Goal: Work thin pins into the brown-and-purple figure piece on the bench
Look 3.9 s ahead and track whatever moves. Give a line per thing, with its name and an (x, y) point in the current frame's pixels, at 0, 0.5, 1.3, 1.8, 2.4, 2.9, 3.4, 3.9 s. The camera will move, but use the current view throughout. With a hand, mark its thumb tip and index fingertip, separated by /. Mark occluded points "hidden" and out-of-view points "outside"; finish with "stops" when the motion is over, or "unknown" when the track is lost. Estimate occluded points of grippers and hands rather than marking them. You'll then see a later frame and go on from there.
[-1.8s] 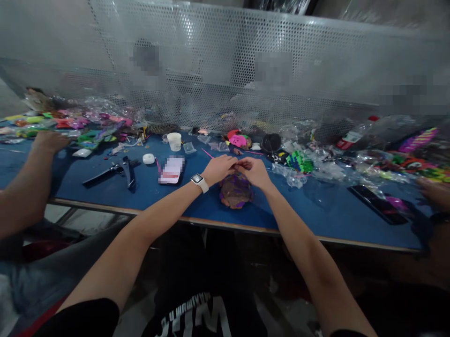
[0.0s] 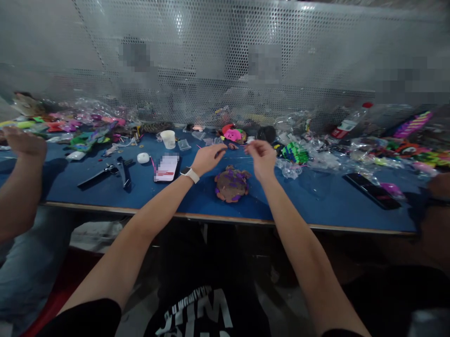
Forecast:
thin brown clay strip: (226, 147) (228, 152) (231, 160) (232, 158) (234, 155) (230, 160) stops
left hand: (223, 151)/(226, 149) (215, 156)/(216, 155) (229, 163)/(231, 159) (234, 166)/(248, 146) (181, 163)/(172, 144) (224, 167)/(231, 156) (230, 160)/(227, 160) (220, 150)/(222, 152)
right hand: (249, 146)/(252, 144) (272, 140)/(276, 145) (228, 161)/(235, 160) (236, 156)/(241, 156) (230, 157)/(238, 156) (226, 162)/(233, 157) (230, 158)/(231, 154) (248, 150)/(243, 148)

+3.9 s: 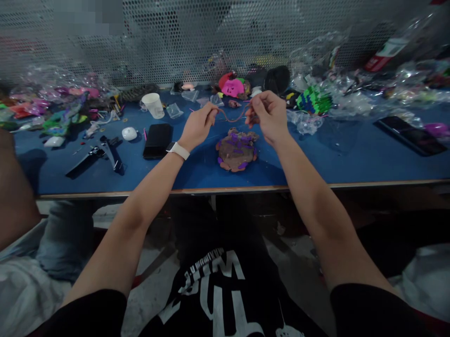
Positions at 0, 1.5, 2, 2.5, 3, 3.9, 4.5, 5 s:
left hand: (217, 109)/(221, 112) (231, 126)/(231, 118) (237, 128)/(237, 120) (233, 121)/(235, 122) (238, 129)/(235, 120) (235, 125)/(231, 124) (235, 124)/(232, 134) (235, 121)/(232, 129)
right hand: (254, 101)/(247, 102) (234, 122)/(241, 118) (232, 129)/(239, 122) (231, 124)/(232, 119) (227, 130)/(232, 127) (231, 125)/(228, 123) (228, 127)/(229, 128) (228, 126)/(228, 123)

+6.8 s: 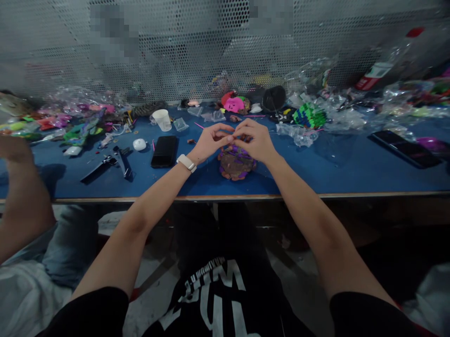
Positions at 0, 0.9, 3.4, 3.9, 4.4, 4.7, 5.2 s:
left hand: (236, 138)/(234, 132) (231, 137)/(228, 143) (227, 142)/(234, 142) (225, 142)/(228, 141) (230, 140)/(232, 136) (229, 142)/(234, 131) (178, 147)/(165, 138)

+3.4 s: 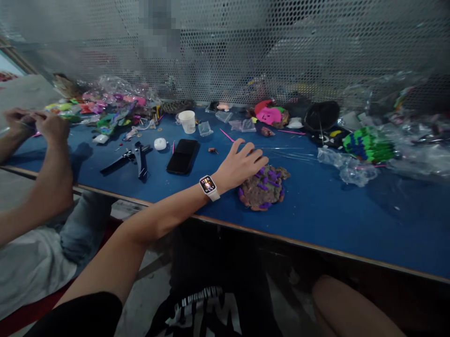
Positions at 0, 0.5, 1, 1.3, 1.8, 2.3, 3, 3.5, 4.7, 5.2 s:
thin brown clay strip: hidden hidden hidden hidden hidden hidden hidden hidden (266, 155) (262, 146)
left hand: (253, 160)/(260, 161) (251, 159)/(254, 158) (256, 159)/(260, 154) (255, 161)/(263, 149) (197, 153)/(186, 140) (199, 152)/(188, 140) (183, 162)/(182, 139) (182, 162)/(182, 140) (269, 157)/(261, 160) (263, 151)/(257, 156)

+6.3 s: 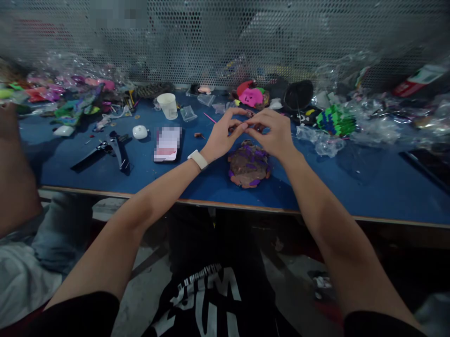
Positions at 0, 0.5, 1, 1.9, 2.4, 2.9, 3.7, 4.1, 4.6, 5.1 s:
brown-and-purple clay figure: (249, 165) (249, 165) (249, 165) (249, 165) (249, 165) (249, 165) (250, 166) (249, 156) (235, 129) (234, 118)
left hand: (251, 124)/(249, 112) (249, 124)/(245, 114) (239, 116)/(237, 116) (251, 124)/(239, 139) (252, 141)/(245, 145) (241, 134)/(240, 138) (249, 148)/(244, 152) (257, 138)/(253, 144) (234, 113)/(233, 123) (235, 110)/(229, 115)
right hand: (241, 127)/(241, 125) (241, 128)/(239, 126) (259, 110)/(256, 111) (252, 120)/(250, 121) (249, 121)/(248, 122) (243, 125)/(244, 129) (265, 155)/(267, 164) (286, 147)/(278, 163) (255, 116)/(253, 118) (253, 130)/(250, 128)

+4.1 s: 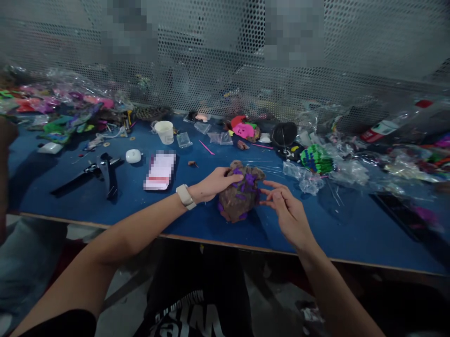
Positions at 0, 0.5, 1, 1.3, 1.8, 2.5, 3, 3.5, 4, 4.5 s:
brown-and-purple clay figure: (238, 192) (227, 163) (226, 156) (233, 167) (231, 161) (233, 163) stops
left hand: (246, 175)/(243, 179) (227, 149)/(225, 156) (227, 149)/(222, 150) (231, 158)/(225, 159) (231, 158)/(224, 158) (234, 164)/(225, 166) (233, 164)/(226, 165) (233, 163)/(219, 168) stops
right hand: (271, 190)/(265, 201) (245, 156)/(243, 157) (243, 167)/(240, 165) (245, 166)/(242, 162) (245, 166)/(242, 165) (245, 166)/(241, 166) stops

